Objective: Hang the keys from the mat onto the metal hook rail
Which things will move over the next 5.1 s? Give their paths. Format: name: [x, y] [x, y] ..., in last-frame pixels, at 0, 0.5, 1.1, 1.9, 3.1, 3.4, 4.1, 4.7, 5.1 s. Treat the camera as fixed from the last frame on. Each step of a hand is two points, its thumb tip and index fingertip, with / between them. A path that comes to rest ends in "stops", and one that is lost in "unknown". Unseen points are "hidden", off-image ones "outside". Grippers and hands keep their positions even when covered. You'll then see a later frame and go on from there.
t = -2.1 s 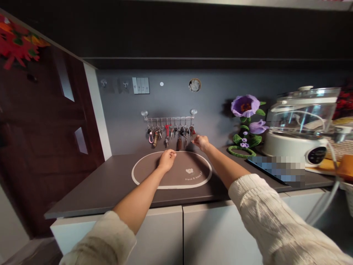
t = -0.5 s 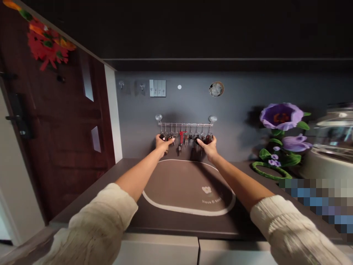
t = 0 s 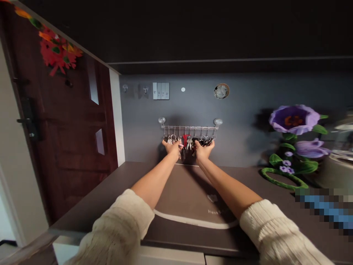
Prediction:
keys with pink loop strap: [180, 146] [176, 137] [171, 179] stops
keys with red tag: [185, 141] [185, 141] [185, 141] [185, 142] [184, 191] stops
key bunch with dark leather fobs: [202, 144] [208, 134] [204, 178] [194, 192] stops
left hand: [180, 140]/[168, 138] [178, 128]/[169, 123] [179, 171]/[176, 164] [180, 185]/[182, 173] [175, 163]/[165, 176] [157, 161]/[156, 183] [161, 157]/[160, 175] [172, 164]/[173, 164] [176, 174]/[177, 174]
right hand: [196, 139]/[212, 137] [204, 128]/[216, 127] [200, 162]/[203, 155] [185, 141]/[186, 142] [192, 160]/[198, 183] [207, 164]/[207, 189] [201, 162]/[199, 185] [183, 159]/[182, 155] [186, 166]/[183, 164]

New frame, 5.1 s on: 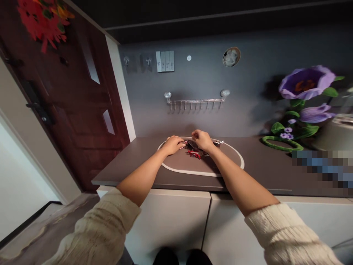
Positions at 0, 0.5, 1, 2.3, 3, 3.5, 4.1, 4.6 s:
keys with long tan fob: hidden hidden [182, 135] [184, 131] [184, 139] [181, 139] [177, 130] [170, 119]
left hand: [185, 144]/[186, 145] [181, 137]/[181, 141] [177, 130]/[179, 135] [177, 129]/[179, 132] [185, 131]/[186, 133] [181, 129]/[182, 131] [171, 127]/[174, 128] [161, 127]/[165, 128]
right hand: [194, 137]/[191, 136] [192, 139]/[189, 138] [188, 137]/[188, 138] [189, 131]/[189, 132] [188, 128]/[188, 130] [185, 132]/[186, 133] [180, 119]/[183, 122] [173, 108]/[173, 111]

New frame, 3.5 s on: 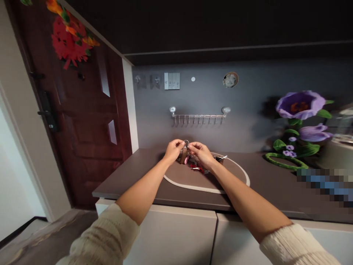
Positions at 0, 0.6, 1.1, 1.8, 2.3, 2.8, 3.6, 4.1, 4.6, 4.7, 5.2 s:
keys with long tan fob: [184, 152] [180, 143] [174, 132] stops
small black-headed key on ring: hidden hidden [176, 157] [176, 157] [176, 157] [176, 157] [176, 156] [176, 155] [178, 152] [178, 151] [180, 147]
left hand: [185, 142]/[185, 144] [174, 139]/[177, 141] [165, 139]/[168, 140] [165, 139]/[167, 140] [166, 140]/[168, 141] [174, 152]/[174, 150] [174, 160]/[175, 159] [172, 154]/[176, 155] [174, 148]/[178, 146] [175, 147]/[178, 145] [177, 146]/[179, 142]
right hand: [189, 145]/[189, 146] [184, 132]/[186, 135] [177, 122]/[177, 124] [177, 125]/[176, 126] [180, 132]/[179, 131] [184, 147]/[184, 146] [183, 153]/[181, 152] [183, 153]/[181, 153] [180, 153]/[181, 152] [179, 153]/[181, 152] [183, 148]/[182, 148]

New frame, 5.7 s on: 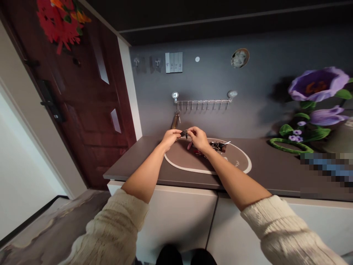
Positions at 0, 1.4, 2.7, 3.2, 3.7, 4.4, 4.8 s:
small black-headed key on ring: [184, 134] [185, 119] [183, 116] stops
keys with pink loop strap: [190, 146] [190, 146] [190, 146] [190, 146] [190, 146] [187, 141] [184, 137]
left hand: [181, 135]/[183, 133] [178, 133]/[180, 134] [177, 134]/[179, 135] [181, 135]/[183, 136] [193, 142]/[190, 147] [185, 137]/[186, 141] [181, 131]/[184, 135]
right hand: [187, 131]/[186, 132] [186, 114]/[188, 118] [186, 112]/[185, 112] [188, 115]/[186, 116] [195, 128]/[194, 130] [195, 135]/[194, 136] [194, 137]/[193, 137]

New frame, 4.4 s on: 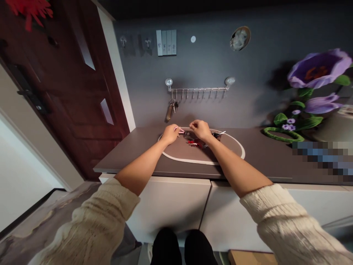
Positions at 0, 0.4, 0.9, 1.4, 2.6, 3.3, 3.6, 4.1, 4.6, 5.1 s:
keys with pink loop strap: [181, 131] [179, 127] [179, 124] [181, 123] [185, 131] [181, 127] [183, 128] [183, 121] [181, 108] [180, 108]
left hand: [180, 128]/[181, 132] [176, 121]/[179, 125] [173, 118]/[177, 121] [176, 117]/[180, 120] [184, 123]/[185, 123] [181, 120]/[182, 120] [183, 120]/[182, 120] [178, 119]/[180, 121] [178, 123]/[179, 126] [178, 123]/[179, 125]
right hand: [190, 126]/[189, 126] [189, 127]/[188, 127] [187, 125]/[187, 125] [188, 124]/[187, 124] [188, 119]/[186, 121] [185, 120]/[185, 122] [185, 120]/[186, 121] [188, 111]/[188, 113] [188, 99]/[187, 100] [186, 99]/[184, 98]

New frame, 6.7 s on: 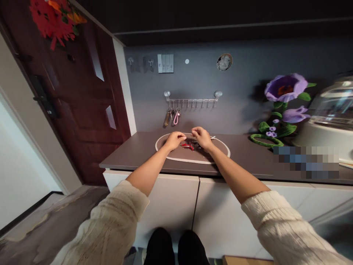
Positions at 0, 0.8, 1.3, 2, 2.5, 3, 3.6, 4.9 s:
silver keys on ring: hidden [195, 145] [195, 142] [188, 139] [185, 134] [185, 134] [187, 133] [185, 125]
left hand: [185, 137]/[187, 138] [188, 146]/[190, 148] [186, 143]/[186, 145] [181, 134]/[182, 135] [180, 130]/[181, 131] [181, 130]/[182, 131] [180, 130]/[181, 132] [179, 129]/[181, 130]
right hand: [193, 131]/[192, 130] [194, 134]/[192, 135] [194, 134]/[191, 135] [191, 134]/[190, 134] [188, 133]/[186, 134] [188, 133]/[187, 133] [190, 130]/[190, 131] [188, 118]/[190, 121]

